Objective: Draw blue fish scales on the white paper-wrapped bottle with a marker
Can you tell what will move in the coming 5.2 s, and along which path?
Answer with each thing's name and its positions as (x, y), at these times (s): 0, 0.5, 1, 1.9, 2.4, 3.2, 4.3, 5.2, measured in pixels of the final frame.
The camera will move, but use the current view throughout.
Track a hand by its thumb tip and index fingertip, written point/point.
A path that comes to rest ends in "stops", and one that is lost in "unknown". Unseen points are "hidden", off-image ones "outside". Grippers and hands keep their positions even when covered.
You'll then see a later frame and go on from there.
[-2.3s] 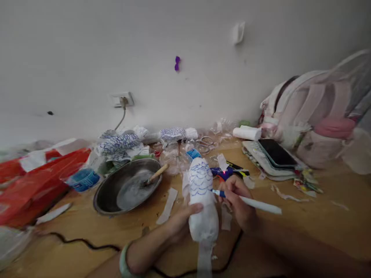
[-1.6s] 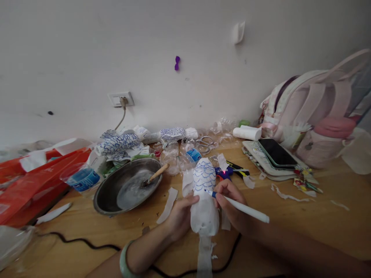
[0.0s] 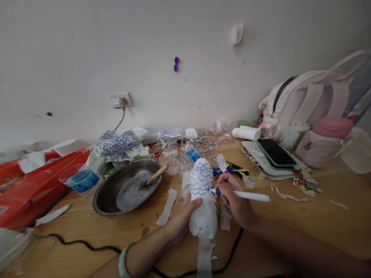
white marker with blue tip: (239, 195) (242, 207) (236, 215) (233, 214) (237, 205) (240, 205) (236, 210) (237, 201)
right hand: (217, 185)/(219, 185) (218, 194)/(219, 192) (212, 204)/(211, 201) (213, 204)/(213, 206) (214, 198)/(213, 199) (217, 195)/(215, 198) (213, 202)/(212, 205) (217, 193)/(216, 196)

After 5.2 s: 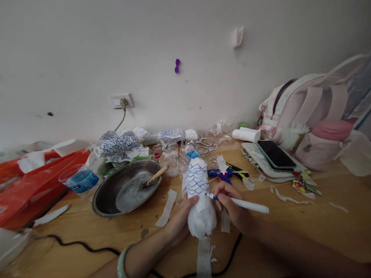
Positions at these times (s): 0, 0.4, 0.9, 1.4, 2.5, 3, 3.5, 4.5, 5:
white paper-wrapped bottle with blue scales: (200, 198) (201, 198) (203, 197) (203, 197) (207, 194) (203, 196) (203, 198) (199, 196) (203, 198)
white marker with blue tip: (237, 202) (237, 207) (235, 213) (238, 209) (242, 201) (237, 212) (239, 208) (242, 202) (243, 214)
left hand: (200, 195)/(203, 191) (201, 196)/(207, 193) (201, 201)/(208, 199) (201, 208)/(208, 197) (201, 201)/(213, 196) (206, 205)/(209, 194) (202, 204)/(207, 194) (194, 197)/(205, 196) (199, 197)/(206, 194)
right hand: (217, 194)/(216, 198) (214, 197)/(210, 200) (213, 201)/(210, 204) (215, 199)/(213, 204) (220, 191)/(217, 195) (215, 200)/(213, 206) (217, 200)/(215, 207) (222, 189)/(220, 192) (223, 198)/(219, 197)

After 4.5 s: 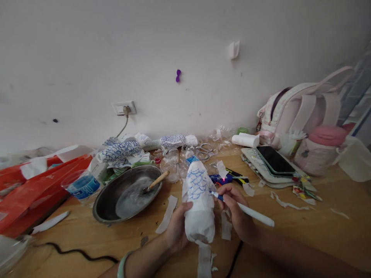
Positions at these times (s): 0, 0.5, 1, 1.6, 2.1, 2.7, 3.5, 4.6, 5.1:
white marker with blue tip: (242, 208) (243, 219) (239, 225) (239, 219) (234, 219) (236, 215) (238, 217) (228, 202) (224, 203)
left hand: (194, 203)/(206, 202) (199, 203)/(206, 200) (203, 208)/(207, 203) (207, 211)/(206, 200) (208, 211)/(206, 203) (206, 210)/(205, 205) (204, 210)/(207, 207) (194, 201)/(207, 202) (199, 204)/(207, 202)
right hand: (222, 195)/(220, 198) (223, 203)/(219, 203) (216, 213)/(212, 208) (215, 207)/(217, 209) (211, 212)/(210, 214) (213, 209)/(213, 212) (214, 203)/(213, 202) (210, 192)/(211, 193) (204, 203)/(208, 193)

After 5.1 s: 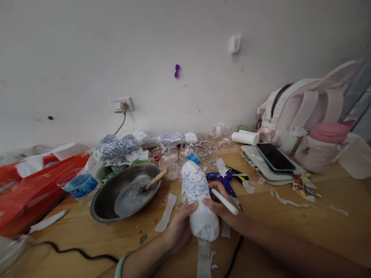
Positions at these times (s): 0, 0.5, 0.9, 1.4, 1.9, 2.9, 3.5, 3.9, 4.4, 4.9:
white paper-wrapped bottle with blue scales: (200, 201) (198, 202) (200, 207) (203, 208) (203, 209) (201, 208) (202, 208) (201, 208) (198, 204) (199, 204)
white marker with blue tip: (223, 201) (223, 204) (242, 201) (242, 225) (239, 223) (239, 211) (239, 223) (237, 224) (241, 212) (238, 225)
left hand: (199, 202)/(207, 200) (207, 210)/(207, 195) (207, 212)/(205, 195) (209, 216)/(208, 198) (209, 215)/(208, 197) (206, 216)/(209, 207) (209, 215)/(205, 196) (210, 215)/(205, 196) (202, 204)/(204, 205) (206, 209)/(207, 201)
right hand: (203, 201)/(208, 191) (202, 206)/(207, 194) (223, 181)/(220, 192) (210, 215)/(216, 214) (209, 215)/(214, 216) (212, 206)/(218, 207) (210, 216)/(216, 217) (208, 216)/(213, 215) (213, 198)/(217, 199) (211, 204)/(205, 206)

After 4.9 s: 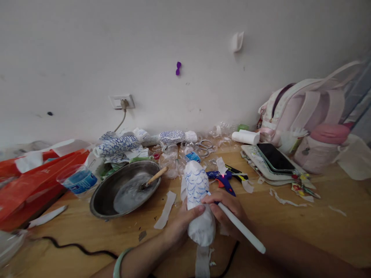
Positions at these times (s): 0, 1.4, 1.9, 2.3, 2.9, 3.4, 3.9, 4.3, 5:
white marker with blue tip: (237, 223) (237, 219) (241, 209) (241, 209) (240, 218) (236, 216) (240, 209) (242, 205) (239, 211)
left hand: (206, 207)/(207, 200) (207, 213)/(208, 200) (205, 217)/(208, 203) (202, 208)/(207, 203) (204, 207)/(207, 198) (206, 207)/(205, 194) (202, 207)/(205, 202) (202, 208)/(207, 200) (199, 202)/(207, 201)
right hand: (211, 203)/(204, 205) (210, 210)/(214, 209) (214, 201)/(220, 201) (214, 199)/(220, 201) (212, 207)/(215, 208) (209, 207)/(212, 207) (213, 202)/(218, 203) (216, 198)/(220, 201) (212, 203)/(214, 204)

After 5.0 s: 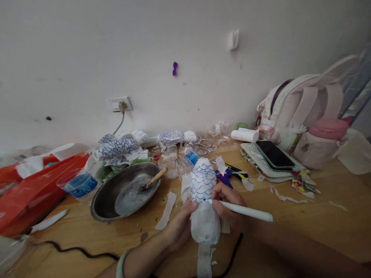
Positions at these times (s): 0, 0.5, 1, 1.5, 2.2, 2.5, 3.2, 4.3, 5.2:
white paper-wrapped bottle with blue scales: (204, 201) (203, 203) (203, 203) (202, 206) (204, 202) (203, 202) (201, 201) (197, 194) (200, 185)
white marker with blue tip: (239, 209) (244, 222) (244, 221) (243, 201) (243, 208) (241, 211) (237, 217) (227, 198) (221, 196)
left hand: (199, 202)/(208, 200) (206, 209)/(207, 195) (203, 206)/(207, 200) (198, 206)/(212, 212) (199, 198)/(209, 203) (197, 195)/(209, 202) (202, 201)/(206, 205) (202, 200)/(199, 188) (194, 190)/(192, 192)
right hand: (212, 203)/(214, 203) (216, 211)/(211, 210) (215, 209)/(212, 215) (224, 187)/(217, 203) (226, 196)/(213, 196) unknown

